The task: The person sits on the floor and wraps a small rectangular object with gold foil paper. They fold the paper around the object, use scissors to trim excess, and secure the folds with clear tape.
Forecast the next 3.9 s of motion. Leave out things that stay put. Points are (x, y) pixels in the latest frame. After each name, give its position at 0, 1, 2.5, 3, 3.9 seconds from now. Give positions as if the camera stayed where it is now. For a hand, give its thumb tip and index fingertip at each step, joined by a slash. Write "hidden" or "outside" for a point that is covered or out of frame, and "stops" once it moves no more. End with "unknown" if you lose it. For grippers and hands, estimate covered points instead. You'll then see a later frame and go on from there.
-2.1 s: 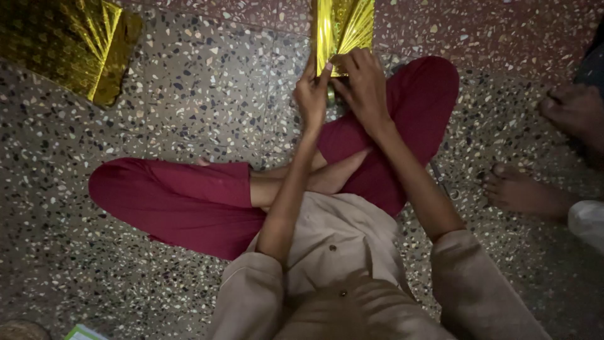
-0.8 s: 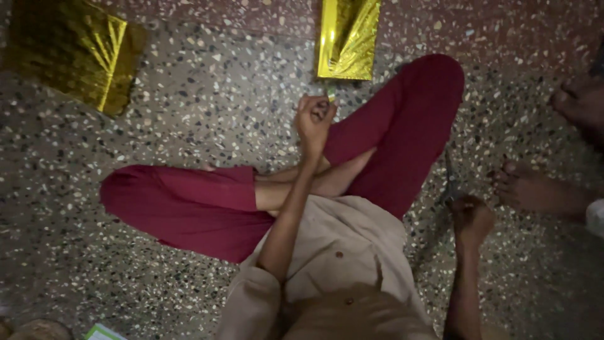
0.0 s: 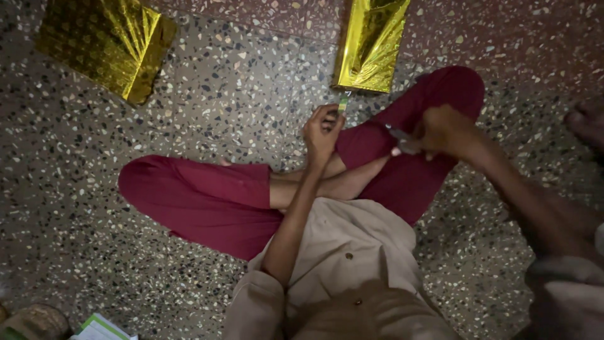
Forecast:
small roll of clear tape: (343, 104) (341, 105) (340, 107) (338, 118) (346, 104)
metal scissors: (404, 140) (390, 116) (383, 111) (392, 119) (478, 152)
left hand: (342, 115)/(339, 107) (340, 114)/(335, 106) (338, 116)/(334, 109) (335, 126)/(332, 117) (333, 127)/(336, 112)
right hand: (401, 150)/(418, 147) (396, 130)/(413, 129) (391, 118)/(398, 119) (403, 132)/(412, 134) (486, 149)/(491, 143)

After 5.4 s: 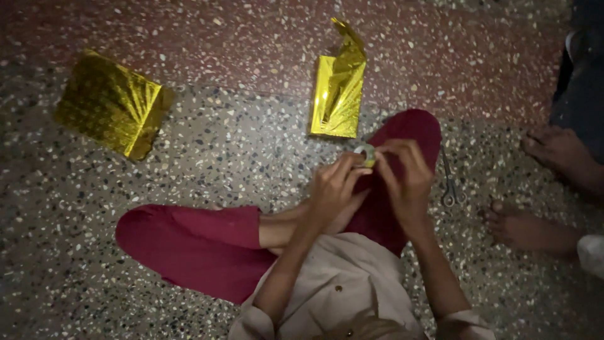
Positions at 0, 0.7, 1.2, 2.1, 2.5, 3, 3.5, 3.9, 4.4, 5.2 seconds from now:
gold foil-wrapped box: (338, 94) (338, 94) (338, 94) (338, 94) (325, 83) (329, 84) (318, 104) (299, 117) (308, 120) (297, 130)
small roll of clear tape: (365, 156) (381, 176) (381, 177) (375, 166) stops
left hand: (365, 190)/(363, 173) (393, 179)/(382, 175) (393, 179)/(382, 177) (310, 133)/(294, 126) (319, 106)/(304, 93) (316, 111)/(309, 99) (291, 130)/(280, 117) (282, 124)/(283, 117) (272, 117)/(289, 115) (307, 154)/(283, 119)
right hand: (379, 156)/(384, 149) (419, 173)/(420, 171) (410, 169)/(439, 160) (396, 113)/(400, 102) (341, 54)/(350, 45) (340, 43)/(343, 40) (320, 139)/(342, 66) (312, 154)/(332, 99) (308, 150)/(321, 97) (294, 147)/(266, 129)

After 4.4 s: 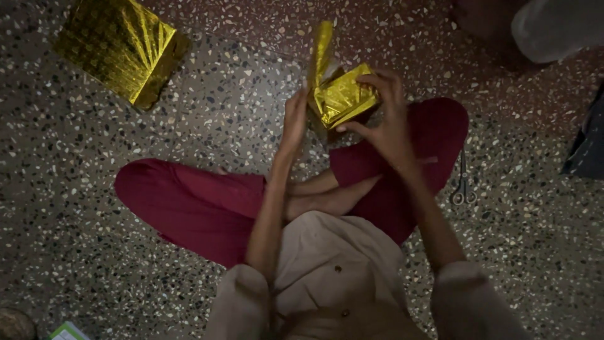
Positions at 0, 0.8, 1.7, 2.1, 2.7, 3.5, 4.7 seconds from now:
gold foil-wrapped box: (342, 99) (333, 106) (342, 113) (343, 110) (346, 113) (345, 115) (338, 116)
left hand: (302, 91)/(318, 93) (332, 135)/(314, 95) (332, 133)/(314, 80) (333, 136)/(315, 87) (313, 117)/(315, 112) (320, 139)/(314, 134) (322, 116)/(311, 89)
right hand: (337, 129)/(363, 75) (326, 123)/(303, 98) (318, 98)/(316, 101) (330, 98)/(324, 83) (341, 144)/(345, 135) (359, 151)/(365, 134) (359, 152)/(359, 133)

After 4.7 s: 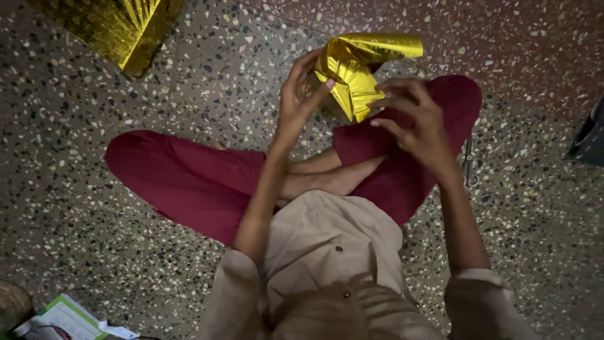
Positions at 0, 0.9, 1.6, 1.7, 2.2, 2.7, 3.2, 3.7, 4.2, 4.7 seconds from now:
gold foil-wrapped box: (351, 83) (353, 75) (354, 75) (351, 76) (352, 83) (359, 78) (361, 80) (368, 78) (370, 82) (374, 84)
left hand: (333, 83)/(322, 51) (339, 73)/(326, 47) (335, 120)/(325, 107) (339, 121)/(330, 107) (340, 117)/(335, 94) (348, 110)/(344, 62) (344, 111)/(350, 62) (336, 108)/(361, 59) (338, 106)/(365, 63) (344, 110)/(368, 68)
right hand: (373, 126)/(375, 104) (339, 121)/(345, 107) (344, 107)/(346, 101) (344, 107)/(345, 100) (424, 113)/(425, 103) (376, 69)/(400, 8) (368, 36)/(368, 30) (379, 26)/(375, 26) (517, 73)/(524, 62) (443, 158)/(445, 159)

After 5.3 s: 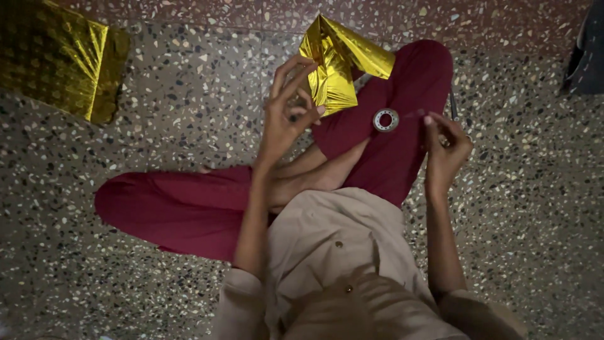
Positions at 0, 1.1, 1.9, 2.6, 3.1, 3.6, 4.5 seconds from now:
gold foil-wrapped box: (332, 76) (327, 74) (323, 70) (330, 62) (329, 61) (330, 62) (326, 78)
small roll of clear tape: (385, 120) (385, 121) (323, 149) (314, 126) (310, 128) (317, 120) (333, 129)
left hand: (322, 112)/(317, 64) (319, 106)/(310, 61) (308, 100)/(309, 58) (318, 101)/(316, 56) (318, 100)/(315, 55) (320, 100)/(317, 55) (289, 81)/(328, 53)
right hand: (429, 120)/(432, 115) (402, 133)/(411, 127) (351, 154)/(346, 135) (338, 135)/(335, 119) (335, 137)/(329, 120) (337, 130)/(336, 119) (358, 133)/(355, 123)

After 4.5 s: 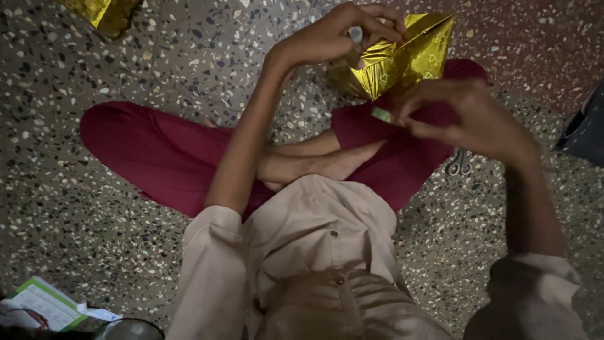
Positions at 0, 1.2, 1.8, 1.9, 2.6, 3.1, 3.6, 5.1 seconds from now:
gold foil-wrapped box: (387, 64) (368, 77) (364, 78) (361, 78) (361, 75) (361, 72) (361, 71) (370, 69)
small roll of clear tape: (383, 115) (392, 97) (384, 99) (381, 99) (377, 100) (378, 97) (375, 94) (376, 92)
left hand: (348, 55)/(400, 40) (357, 58)/(401, 43) (357, 59)/(378, 53) (361, 63)/(377, 55) (358, 63)/(376, 51) (357, 61)/(377, 28) (367, 32)/(377, 17) (350, 66)/(355, 54)
right hand: (407, 127)/(406, 117) (383, 78)/(379, 68) (379, 81)/(371, 69) (380, 80)/(372, 69) (383, 57)/(378, 51) (377, 43)/(376, 28) (355, 45)/(370, 28) (382, 50)/(373, 6)

